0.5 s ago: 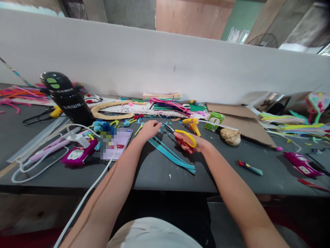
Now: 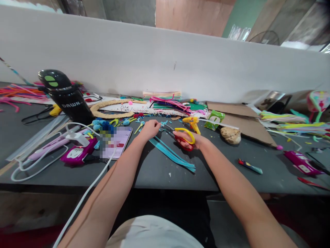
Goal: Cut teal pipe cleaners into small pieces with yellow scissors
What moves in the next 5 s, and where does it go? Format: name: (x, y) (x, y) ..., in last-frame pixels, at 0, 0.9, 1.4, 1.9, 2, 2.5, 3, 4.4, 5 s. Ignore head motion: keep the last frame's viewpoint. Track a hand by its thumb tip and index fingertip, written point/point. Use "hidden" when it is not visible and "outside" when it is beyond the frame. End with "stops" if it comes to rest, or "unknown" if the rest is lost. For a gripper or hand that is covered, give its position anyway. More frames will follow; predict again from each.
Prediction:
yellow and red scissors: (179, 134) (177, 135) (177, 135) (177, 135) (177, 135) (176, 134) (176, 134) (179, 134) (189, 128)
left hand: (161, 124)/(159, 129) (160, 117)/(160, 124) (161, 117)/(161, 124) (161, 118)/(161, 124) (161, 118)/(161, 124) (162, 118)/(162, 125) (160, 120)/(161, 125) (164, 123)/(163, 126) (156, 125)/(155, 126)
right hand: (173, 131)/(181, 141) (172, 134)/(178, 144) (171, 134)/(178, 143) (171, 133)/(178, 143) (171, 133)/(177, 143) (171, 133)/(178, 144) (171, 133)/(178, 143) (174, 127)/(178, 137) (186, 122)/(186, 133)

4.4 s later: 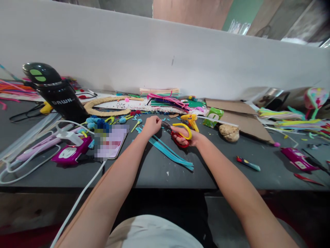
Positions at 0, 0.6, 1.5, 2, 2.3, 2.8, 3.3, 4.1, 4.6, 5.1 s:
yellow and red scissors: (177, 132) (188, 126) (200, 119) (189, 139) (185, 132) (184, 129) (185, 132) (181, 132) stops
left hand: (161, 121)/(161, 124) (153, 123)/(153, 124) (178, 120)/(180, 120) (160, 115)/(162, 114) (152, 118)/(154, 116) (152, 117)/(155, 116) (152, 117)/(155, 116) (148, 115)/(150, 114) (143, 108)/(143, 106) (148, 113)/(148, 109)
right hand: (171, 125)/(176, 136) (184, 120)/(185, 132) (195, 114)/(194, 126) (188, 137)/(197, 139) (187, 132)/(191, 132) (185, 130)/(188, 127) (180, 130)/(191, 135) (179, 130)/(187, 134) (174, 129)/(181, 137) (178, 130)/(185, 137)

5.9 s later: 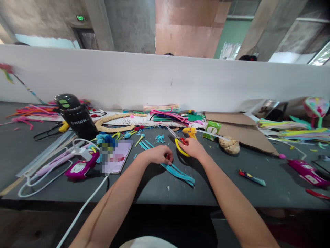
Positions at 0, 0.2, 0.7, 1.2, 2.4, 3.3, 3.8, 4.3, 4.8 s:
yellow and red scissors: (179, 143) (179, 143) (182, 147) (182, 149) (180, 143) (187, 132) (197, 132) (201, 132) (197, 132)
long teal pipe cleaner: (174, 166) (174, 166) hidden hidden (173, 153) (164, 137) (167, 138) (170, 139) (167, 142)
left hand: (170, 165)/(170, 163) (171, 165)/(171, 164) (140, 138)/(140, 135) (141, 135)/(140, 133) (166, 151)/(166, 152) (159, 141)/(160, 142) (155, 136)/(155, 138) (107, 123)/(110, 119) (121, 127)/(111, 122)
right hand: (178, 142)/(185, 148) (178, 142)/(185, 148) (180, 147)/(188, 149) (183, 152)/(189, 151) (179, 144)/(185, 144) (176, 137)/(178, 136) (184, 131)/(184, 132) (187, 130)/(188, 129) (183, 131)/(185, 131)

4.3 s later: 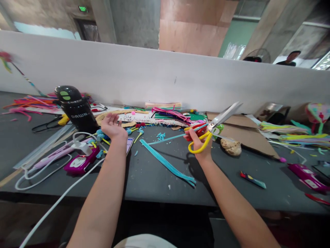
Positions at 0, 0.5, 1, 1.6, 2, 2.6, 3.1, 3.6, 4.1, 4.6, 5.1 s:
yellow and red scissors: (206, 132) (201, 132) (199, 133) (204, 133) (200, 135) (195, 133) (183, 137) (181, 146) (179, 147) stops
long teal pipe cleaner: (173, 138) (170, 140) (169, 143) (177, 133) (173, 133) (170, 136) (170, 140) (157, 126) (158, 128) (159, 129) (158, 131)
left hand: (109, 118)/(112, 114) (122, 123)/(113, 118) (126, 114)/(129, 116) (171, 135)/(169, 124) (166, 133)/(167, 134) (166, 142)/(165, 144) (172, 139)/(169, 143) (158, 127)/(157, 130) (158, 130)/(157, 133) (159, 131)/(159, 135) (159, 133)/(158, 137)
right hand: (191, 129)/(192, 129) (187, 130)/(189, 130) (186, 131)/(188, 131) (190, 130)/(189, 130) (185, 131)/(185, 132) (183, 133)/(187, 133) (173, 142)/(179, 137) (175, 150)/(183, 148) (172, 148)/(181, 151) (171, 148)/(180, 152) (172, 149)/(180, 154)

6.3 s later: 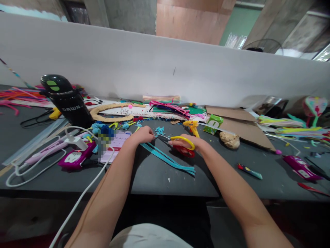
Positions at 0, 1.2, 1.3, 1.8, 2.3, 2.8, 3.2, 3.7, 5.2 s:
yellow and red scissors: (177, 142) (184, 143) (183, 143) (181, 143) (180, 144) (179, 144) (179, 144) (177, 143) (182, 145)
left hand: (154, 139)/(153, 141) (155, 133)/(153, 137) (156, 133)/(155, 137) (158, 133)/(155, 140) (158, 134)/(156, 139) (158, 134)/(156, 139) (158, 137)/(157, 141) (156, 139)/(154, 143) (156, 134)/(156, 138)
right hand: (169, 144)/(183, 151) (177, 140)/(188, 152) (175, 141)/(186, 152) (174, 142)/(184, 152) (173, 142)/(183, 152) (172, 142)/(183, 152) (172, 142)/(182, 153) (170, 143)/(182, 152) (174, 142)/(184, 153)

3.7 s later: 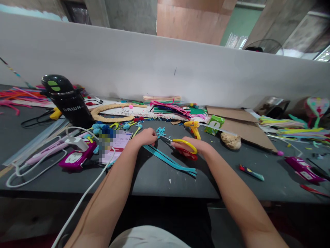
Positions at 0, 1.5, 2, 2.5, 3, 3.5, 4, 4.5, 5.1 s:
left hand: (157, 140)/(155, 144) (157, 135)/(157, 138) (159, 135)/(159, 138) (159, 135)/(159, 138) (159, 136)/(159, 141) (157, 140)/(155, 143) (157, 140)/(154, 143) (155, 136)/(154, 138) (159, 132)/(157, 137)

